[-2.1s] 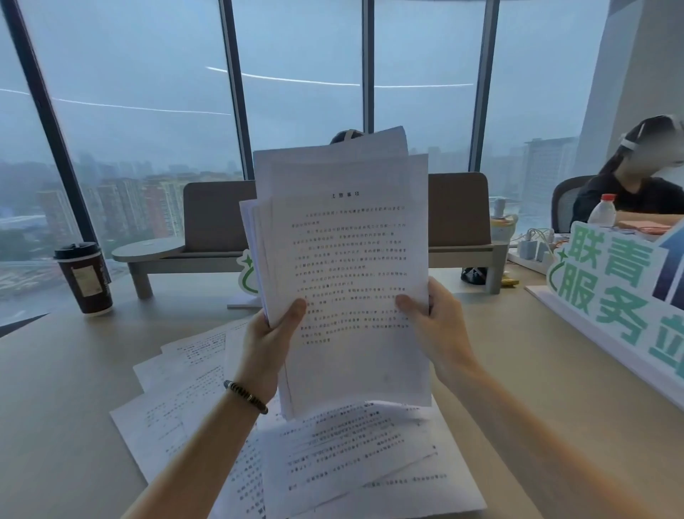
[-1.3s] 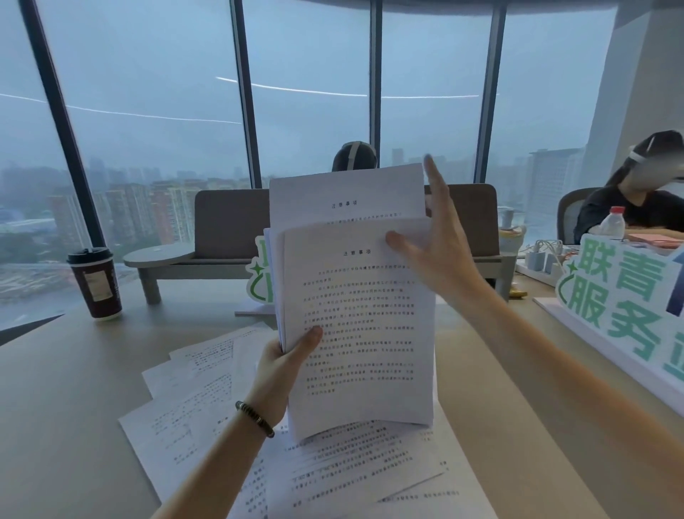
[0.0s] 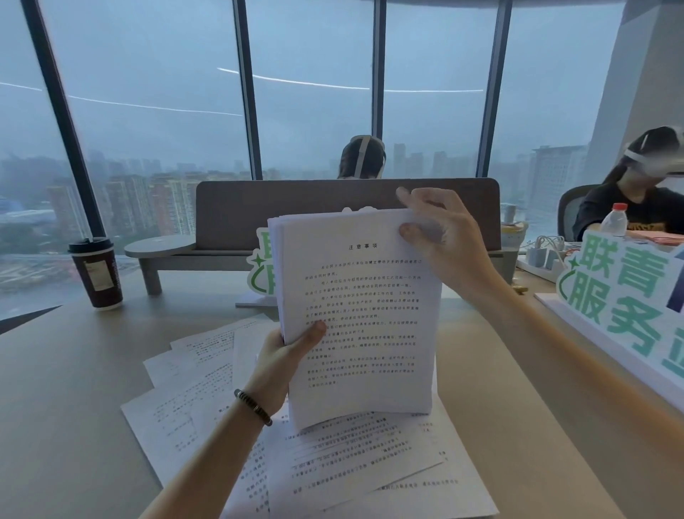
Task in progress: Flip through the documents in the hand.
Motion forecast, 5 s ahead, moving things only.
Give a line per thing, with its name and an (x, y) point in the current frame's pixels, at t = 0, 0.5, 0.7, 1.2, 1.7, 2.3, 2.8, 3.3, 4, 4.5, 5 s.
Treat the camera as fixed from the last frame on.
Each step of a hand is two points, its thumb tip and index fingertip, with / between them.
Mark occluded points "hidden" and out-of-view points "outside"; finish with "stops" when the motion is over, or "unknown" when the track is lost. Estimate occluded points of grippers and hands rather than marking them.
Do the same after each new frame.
thick stack of printed documents: (357, 316) (359, 316) (355, 301) (350, 321) (310, 372) (320, 367) (300, 357) (307, 365) (307, 356) (306, 362) (290, 367)
loose printed text sheets: (361, 462) (361, 462) (361, 462) (361, 462) (393, 424) (403, 421) (395, 404) (400, 407) (408, 397) (424, 382) (395, 319)
left hand: (326, 328)/(327, 320) (328, 325)/(327, 318) (317, 313)/(325, 309) (313, 318)/(318, 326) (276, 361)/(276, 376) (288, 354)/(288, 368) (265, 345)/(270, 354) (272, 356)/(274, 366) (274, 344)/(281, 355) (271, 349)/(279, 357) (279, 354)/(283, 369)
right hand: (401, 225)/(401, 185) (389, 311)/(385, 306) (386, 300)/(387, 294) (381, 316)/(376, 319) (401, 362)/(420, 345) (388, 395)/(411, 332) (402, 389)/(427, 327) (425, 367)/(425, 356) (417, 364)/(420, 362) (424, 319)/(428, 317) (411, 243)/(403, 243)

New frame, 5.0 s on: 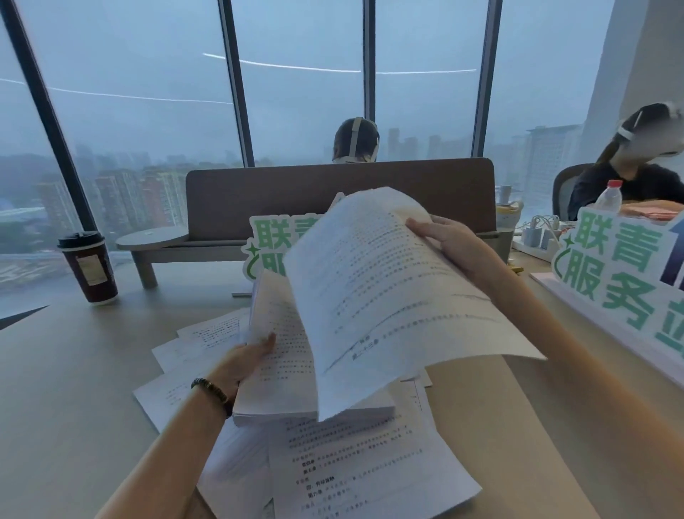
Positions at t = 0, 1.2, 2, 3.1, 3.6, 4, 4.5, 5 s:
thick stack of printed documents: (289, 353) (346, 278) (354, 298) (349, 303) (330, 322) (288, 360) (302, 359) (305, 357)
loose printed form sheets: hidden hidden hidden hidden hidden (369, 331) (383, 334) (388, 334)
left hand: (277, 341)/(281, 356) (301, 277)/(312, 279) (317, 307)/(326, 302) (315, 314)/(324, 312) (287, 313)/(297, 321) (252, 346)/(255, 360) (268, 347)/(269, 359) (271, 344)/(271, 357)
right hand: (405, 224)/(398, 225) (398, 265)/(396, 254) (392, 239)/(440, 190) (385, 288)/(384, 278) (378, 287)/(373, 286) (387, 336)/(403, 328) (395, 340)/(402, 331) (396, 350)/(408, 341)

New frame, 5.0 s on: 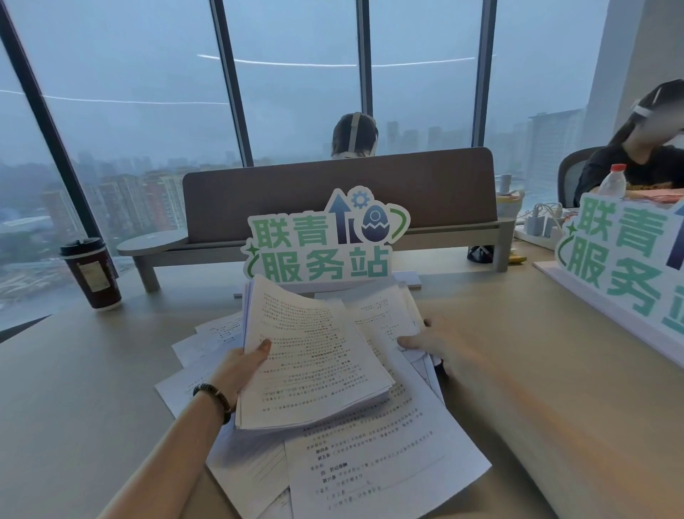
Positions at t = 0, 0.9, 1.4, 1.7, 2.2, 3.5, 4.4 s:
thick stack of printed documents: (308, 355) (314, 348) (320, 368) (315, 366) (308, 388) (335, 243) (343, 288)
loose printed form sheets: (390, 330) (399, 308) (380, 269) (367, 231) (358, 287) hidden hidden
left hand: (272, 344)/(274, 357) (274, 336)/(278, 344) (282, 349)/(283, 361) (280, 344)/(286, 355) (275, 317)/(279, 334) (297, 273)/(306, 268) (293, 265)/(310, 266)
right hand: (398, 345)/(410, 336) (402, 305)/(403, 299) (389, 238)/(390, 229) (375, 200)/(380, 192) (389, 260)/(392, 257) (395, 254)/(389, 236) (384, 238)/(422, 192)

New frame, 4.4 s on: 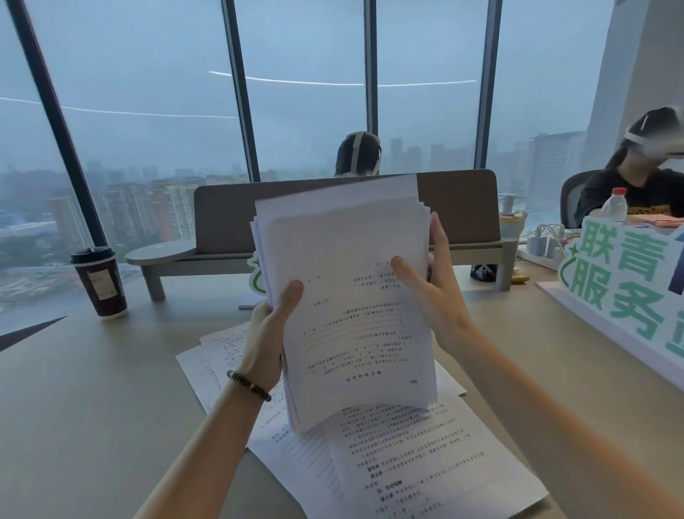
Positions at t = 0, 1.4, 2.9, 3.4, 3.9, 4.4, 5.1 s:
thick stack of printed documents: (351, 305) (329, 348) (311, 360) (309, 356) (312, 358) (314, 363) (283, 355)
loose printed contract sheets: (425, 452) (425, 452) (422, 435) (419, 433) (416, 400) (419, 333) (367, 340)
left hand: (303, 281)/(318, 283) (293, 341)/(297, 348) (264, 347)/(267, 358) (266, 345)/(267, 355) (270, 347)/(273, 356) (276, 350)/(277, 360) (280, 336)/(283, 356)
right hand: (391, 257)/(428, 214) (395, 323)/(390, 344) (420, 353)/(428, 357) (411, 358)/(423, 357) (421, 349)/(425, 348) (382, 258)/(388, 257) (404, 303)/(405, 300)

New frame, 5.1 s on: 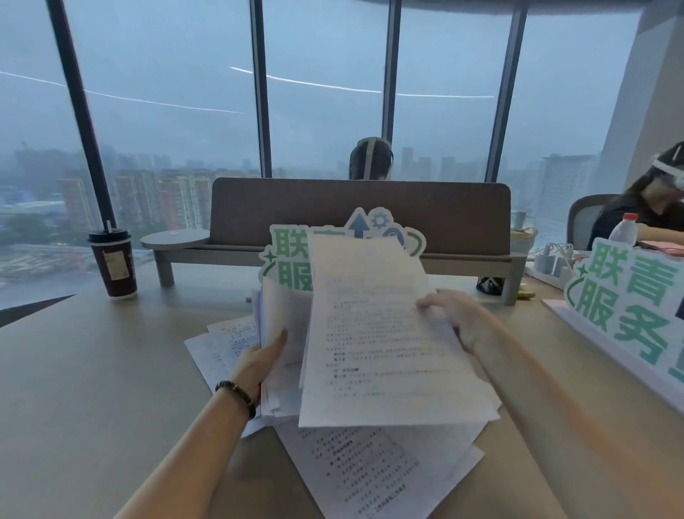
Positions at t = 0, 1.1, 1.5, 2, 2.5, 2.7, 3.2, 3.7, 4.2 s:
thick stack of printed documents: (291, 348) (352, 347) (359, 311) (360, 304) (360, 301) (360, 300) (362, 301) (363, 306) (362, 312)
left hand: (290, 329)/(290, 348) (312, 339)/(316, 329) (319, 299)/(319, 294) (323, 302)/(325, 298) (325, 289)/(323, 280) (317, 287)/(323, 282) (321, 285)/(327, 280) (328, 287)/(332, 283) (328, 305)/(333, 294)
right hand: (414, 306)/(414, 304) (397, 325)/(401, 325) (404, 293)/(405, 283) (401, 291)/(405, 278) (413, 238)/(422, 222) (412, 206)/(439, 176) (412, 188)/(443, 128) (424, 199)/(432, 153) (414, 204)/(403, 198)

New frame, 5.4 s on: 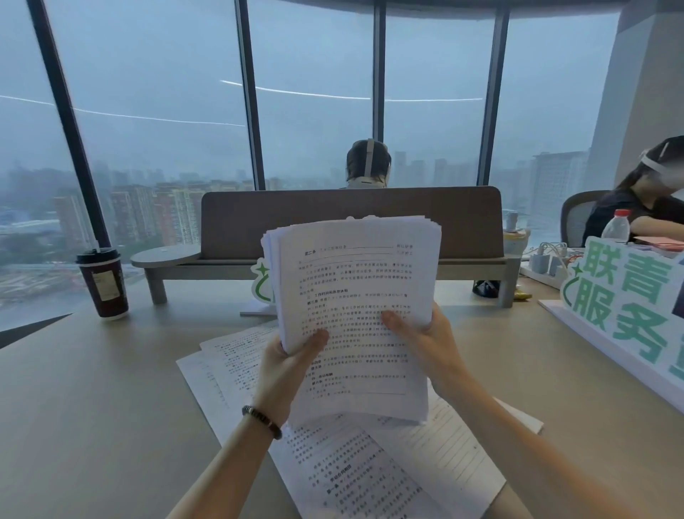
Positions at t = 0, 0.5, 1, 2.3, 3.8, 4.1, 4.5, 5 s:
thick stack of printed documents: (354, 318) (353, 324) (325, 360) (314, 374) (295, 375) (296, 371) (307, 376) (298, 385)
loose sheets with ruled lines and text: (447, 444) (447, 444) (447, 444) (391, 459) hidden (379, 376) (404, 376) (377, 341)
left hand: (326, 335)/(325, 325) (324, 337)/(327, 333) (288, 354)/(292, 360) (277, 360)/(280, 372) (258, 362)/(263, 371) (258, 361)/(265, 368) (270, 360)/(275, 371) (277, 361)/(283, 372)
right hand: (382, 314)/(393, 297) (377, 320)/(396, 308) (388, 326)/(383, 342) (401, 394)/(399, 386) unknown

